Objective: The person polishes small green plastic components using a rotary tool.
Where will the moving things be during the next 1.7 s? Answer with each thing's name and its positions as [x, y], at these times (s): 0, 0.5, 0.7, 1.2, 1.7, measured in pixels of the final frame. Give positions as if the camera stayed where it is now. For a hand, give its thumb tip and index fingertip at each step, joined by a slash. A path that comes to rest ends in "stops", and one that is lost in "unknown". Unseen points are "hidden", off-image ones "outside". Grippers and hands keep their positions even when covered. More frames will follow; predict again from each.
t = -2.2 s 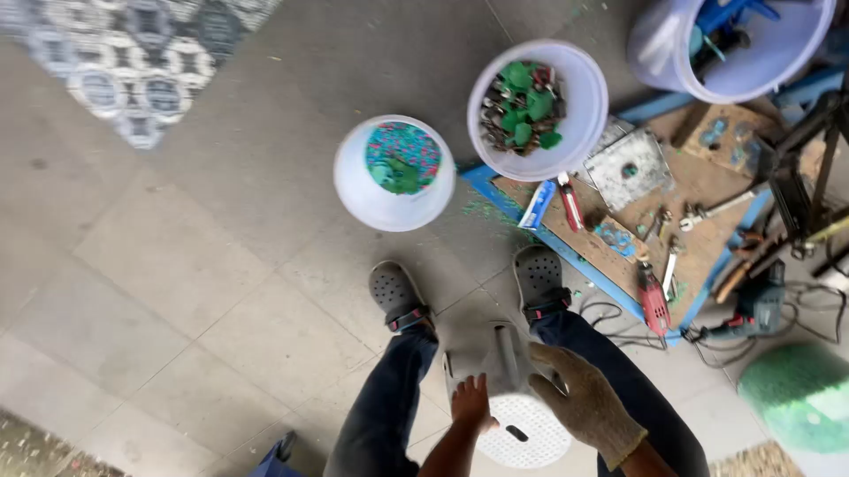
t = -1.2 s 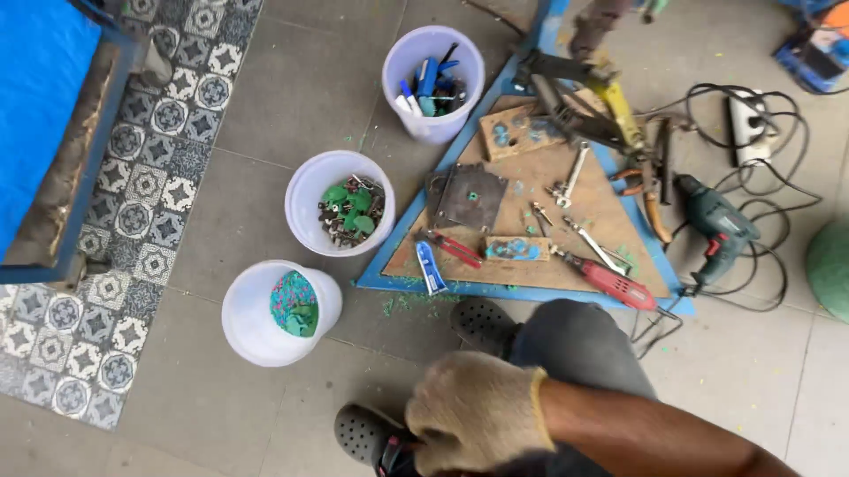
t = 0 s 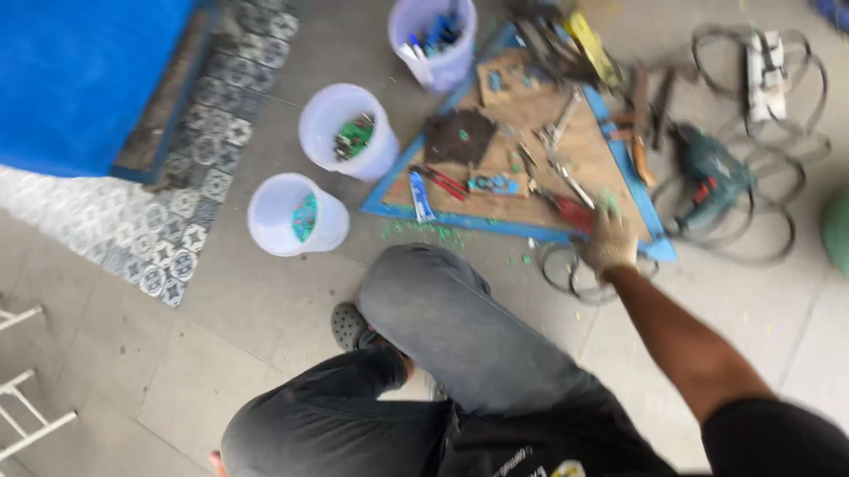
white perforated plastic stool: [461, 365] [449, 372] [442, 375] stops
red and black rotary tool: [573, 211] [564, 196] [568, 197] [618, 240] [663, 285]
right hand: [571, 241]/[600, 204] [570, 217]/[581, 200] [568, 219]/[567, 201] [626, 254]/[607, 228] [661, 294]/[661, 262]

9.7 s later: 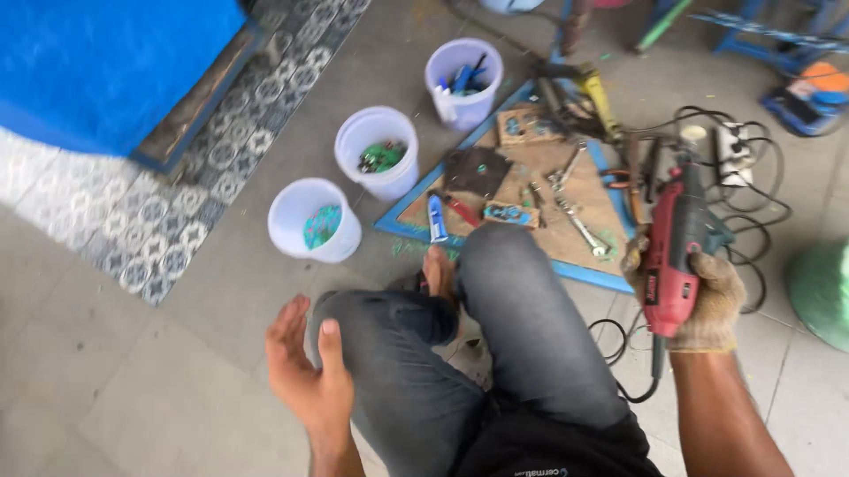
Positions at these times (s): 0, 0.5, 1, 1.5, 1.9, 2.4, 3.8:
red and black rotary tool: [674, 242] [591, 203] [609, 175] [642, 144] [645, 145] [620, 135] [644, 189]
left hand: [332, 321]/[300, 305] [420, 273]/[406, 252] [495, 264]/[479, 237] [609, 243]/[607, 198] [605, 239]/[597, 196] [586, 228]/[568, 192] [640, 237]/[612, 214]
right hand: [703, 263]/[656, 216] [600, 230]/[581, 195] [594, 215]/[611, 164] [644, 181]/[645, 142] [646, 181]/[659, 136] [638, 189]/[643, 130] [670, 200]/[638, 191]

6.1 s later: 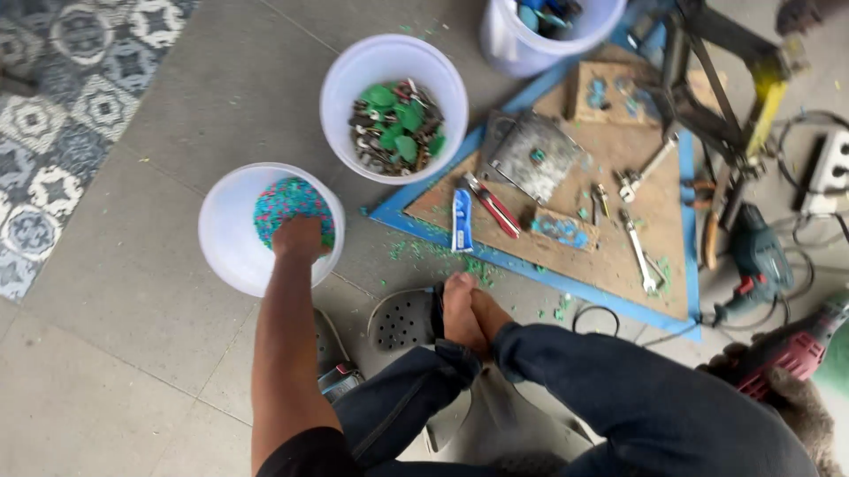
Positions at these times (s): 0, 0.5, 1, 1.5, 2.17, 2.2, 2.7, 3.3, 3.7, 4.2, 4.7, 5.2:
red and black rotary tool: hidden hidden outside outside [747, 456] [744, 453] outside outside outside [747, 444] [710, 415] [721, 414]
small green plastic piece: hidden [287, 222] [543, 458] outside [660, 362] [656, 355] [540, 475] outside [719, 443] [666, 369] [675, 359] [662, 336]
left hand: [326, 253]/[317, 233] [298, 228]/[287, 209] [553, 464]/[557, 411] outside/[721, 457] [674, 369]/[670, 324] [671, 366]/[666, 320] outside/[531, 424] outside [749, 463]/[742, 403] [682, 377]/[675, 339] [674, 371]/[666, 346] [649, 346]/[644, 347]

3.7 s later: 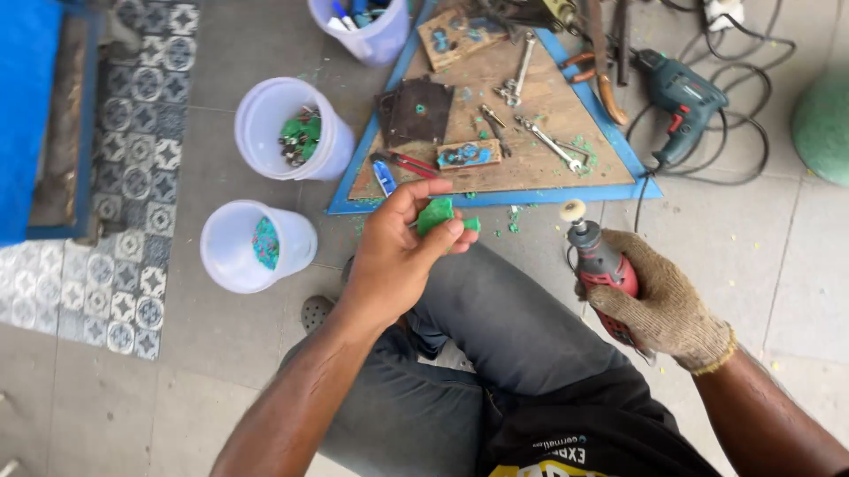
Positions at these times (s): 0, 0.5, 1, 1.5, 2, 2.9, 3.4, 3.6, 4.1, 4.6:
red and black rotary tool: [609, 278] [534, 229] [508, 222] [495, 214] [494, 211] [492, 210] [490, 208] [490, 207] [494, 218] [489, 220]
small green plastic piece: [440, 217] [403, 192] [401, 183] [410, 178] [415, 175] [414, 174] [414, 173] [414, 173] [398, 174] [400, 169]
left hand: [458, 220]/[455, 191] [403, 190]/[408, 174] [402, 190]/[394, 178] [411, 188]/[397, 188] [416, 183]/[403, 185] [414, 182]/[403, 183] [415, 181]/[402, 183] [414, 181]/[403, 183] [394, 167]/[398, 158] [399, 162]/[404, 153]
right hand: [590, 295]/[590, 243] [515, 253]/[525, 200] [489, 248]/[505, 192] [478, 233]/[496, 180] [475, 229]/[493, 181] [472, 231]/[489, 180] [472, 228]/[491, 179] [470, 230]/[485, 180] [474, 238]/[487, 193] [467, 235]/[484, 192]

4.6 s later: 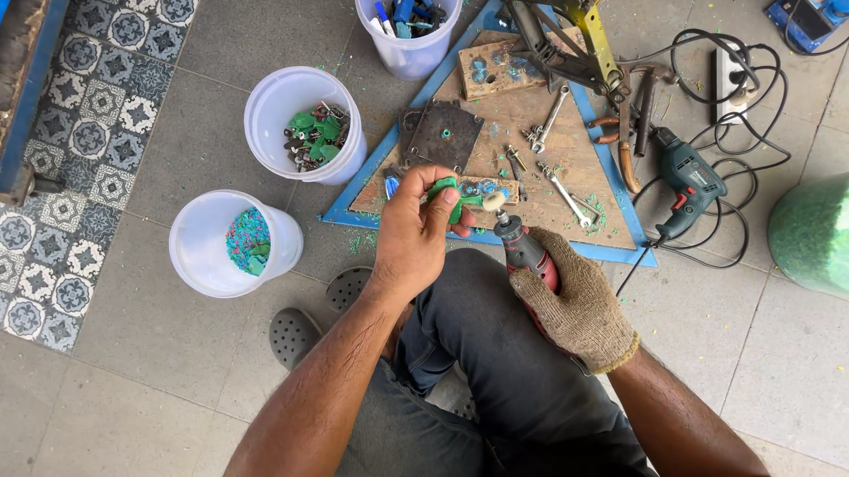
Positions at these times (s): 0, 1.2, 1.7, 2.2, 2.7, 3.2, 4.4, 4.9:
small green plastic piece: [450, 197] [454, 199] [454, 200] [452, 200] [451, 203] [450, 200] [433, 196] [436, 198]

